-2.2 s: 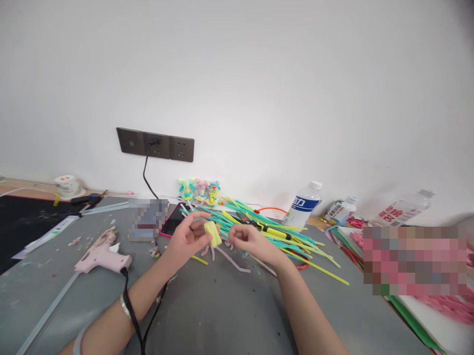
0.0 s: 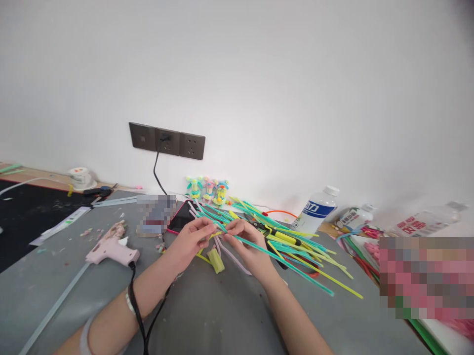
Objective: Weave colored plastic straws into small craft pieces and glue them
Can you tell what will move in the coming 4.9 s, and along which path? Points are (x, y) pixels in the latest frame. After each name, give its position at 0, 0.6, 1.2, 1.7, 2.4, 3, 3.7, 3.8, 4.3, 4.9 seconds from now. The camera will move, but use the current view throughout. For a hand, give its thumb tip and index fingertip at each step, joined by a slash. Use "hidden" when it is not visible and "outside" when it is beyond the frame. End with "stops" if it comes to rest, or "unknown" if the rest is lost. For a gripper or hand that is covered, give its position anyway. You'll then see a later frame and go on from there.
teal plastic straw: (274, 257) (268, 223) (270, 252) (256, 215) (259, 266) (257, 217) (244, 211) (243, 211) (244, 213) (266, 227)
left hand: (219, 225)/(212, 233) (224, 232)/(217, 241) (213, 220)/(210, 229) (230, 252)/(221, 258) (215, 222)/(207, 233) (228, 240)/(220, 252) (234, 259)/(226, 263) (233, 260)/(226, 266) (233, 263)/(226, 267) (226, 236)/(219, 245)
right hand: (226, 236)/(232, 240) (239, 227)/(237, 229) (226, 235)/(226, 237) (237, 231)/(235, 232) (214, 243)/(220, 249) (244, 225)/(239, 238) (232, 233)/(230, 247) (231, 234)/(230, 248) (231, 234)/(229, 247) (235, 228)/(240, 239)

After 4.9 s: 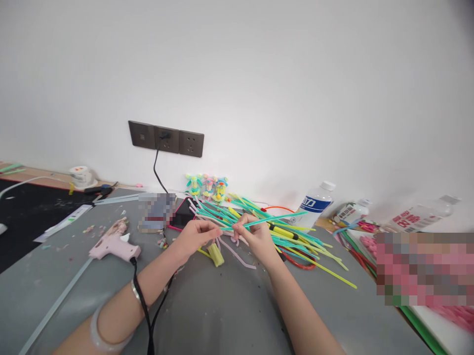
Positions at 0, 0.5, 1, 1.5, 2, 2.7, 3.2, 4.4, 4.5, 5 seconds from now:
teal plastic straw: (264, 221) (259, 251) (257, 239) (236, 288) (240, 280) (198, 272) (192, 267) (200, 230) (200, 237) (199, 217)
left hand: (225, 230)/(218, 240) (217, 218)/(211, 228) (213, 215)/(207, 223) (223, 228)/(217, 238) (223, 229)/(219, 237) (222, 224)/(219, 234) (221, 224)/(217, 232) (225, 231)/(226, 229) (226, 230)/(225, 227) (219, 220)/(218, 225)
right hand: (234, 223)/(238, 233) (218, 234)/(223, 242) (231, 223)/(225, 222) (221, 234)/(224, 240) (224, 231)/(227, 238) (215, 232)/(220, 239) (217, 229)/(220, 234) (240, 214)/(244, 219) (238, 215)/(242, 221) (231, 220)/(228, 225)

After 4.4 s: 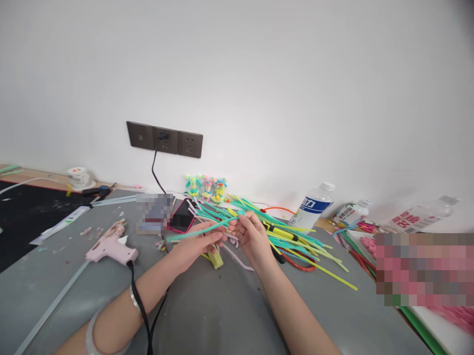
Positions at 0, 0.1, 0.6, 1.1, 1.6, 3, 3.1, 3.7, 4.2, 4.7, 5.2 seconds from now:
teal plastic straw: (199, 232) (198, 239) (198, 219) (196, 206) (218, 198) (252, 212) (253, 210) (259, 210) (258, 209) (249, 210) (220, 218)
left hand: (224, 232)/(225, 231) (225, 232)/(224, 228) (218, 222)/(217, 227) (221, 226)/(219, 229) (221, 228)/(221, 233) (228, 237)/(220, 247) (227, 235)/(219, 245) (220, 227)/(221, 234) (199, 231)/(198, 210) (204, 233)/(204, 214) (211, 236)/(212, 217)
right hand: (239, 215)/(243, 221) (237, 216)/(241, 223) (230, 221)/(227, 227) (222, 227)/(224, 226) (220, 228)/(223, 230) (222, 227)/(225, 233) (223, 226)/(226, 233) (229, 221)/(230, 227) (230, 220)/(231, 226) (229, 220)/(222, 225) (222, 231)/(214, 231)

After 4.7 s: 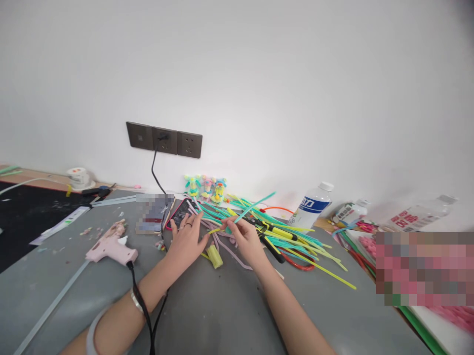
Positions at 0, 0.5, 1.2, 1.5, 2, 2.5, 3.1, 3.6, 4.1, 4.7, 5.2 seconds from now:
teal plastic straw: (248, 210) (220, 218) (235, 208) (257, 206) (254, 212) (256, 216) (259, 222) (260, 238) (240, 280) (220, 278) (214, 278)
left hand: (204, 233)/(204, 214) (210, 236)/(212, 217) (222, 245)/(220, 219) (211, 226)/(212, 221) (219, 233)/(220, 235) (222, 236)/(218, 238) (224, 235)/(218, 244) (219, 225)/(213, 233) (217, 222)/(213, 230) (221, 227)/(217, 233) (219, 227)/(217, 234)
right hand: (229, 220)/(222, 225) (222, 231)/(213, 231) (227, 223)/(217, 225) (237, 215)/(224, 221) (226, 225)/(228, 226) (226, 226)/(227, 227) (223, 228)/(226, 233) (222, 230)/(226, 236) (225, 230)/(216, 232) (217, 235)/(222, 237) (214, 234)/(218, 238)

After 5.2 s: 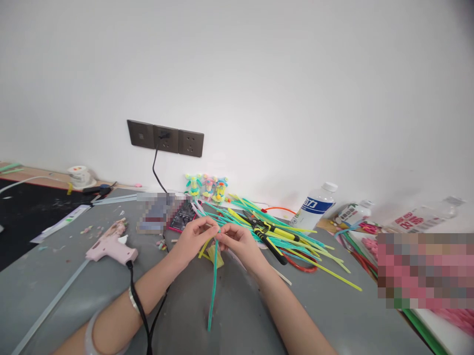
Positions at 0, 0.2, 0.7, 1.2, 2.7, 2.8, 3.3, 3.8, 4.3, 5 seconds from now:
teal plastic straw: (215, 279) (204, 279) (191, 272) (214, 271) (249, 270) (241, 277) (246, 269) (243, 273) (201, 270) (229, 286)
right hand: (215, 234)/(219, 238) (215, 236)/(217, 239) (214, 234)/(216, 239) (221, 228)/(224, 234) (224, 231)/(227, 237) (223, 233)/(226, 239) (224, 229)/(227, 237) (225, 230)/(230, 238) (217, 235)/(222, 241) (221, 239)/(227, 246)

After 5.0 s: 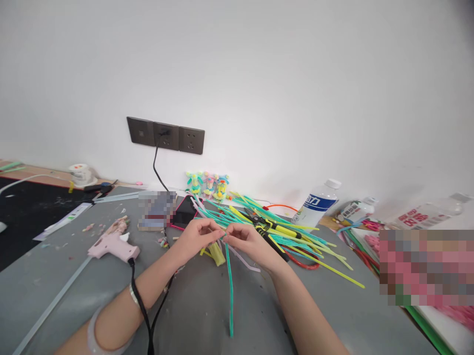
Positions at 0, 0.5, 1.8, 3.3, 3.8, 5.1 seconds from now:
teal plastic straw: (230, 283) (262, 269) (230, 267) (201, 249) (203, 247) (215, 206)
left hand: (227, 232)/(220, 239) (230, 239)/(222, 246) (225, 225)/(225, 236) (223, 224)/(215, 233) (222, 225)/(225, 229) (218, 218)/(218, 220)
right hand: (222, 236)/(229, 243) (224, 234)/(228, 241) (226, 232)/(233, 237) (219, 228)/(224, 232) (229, 223)/(232, 226) (222, 230)/(225, 232)

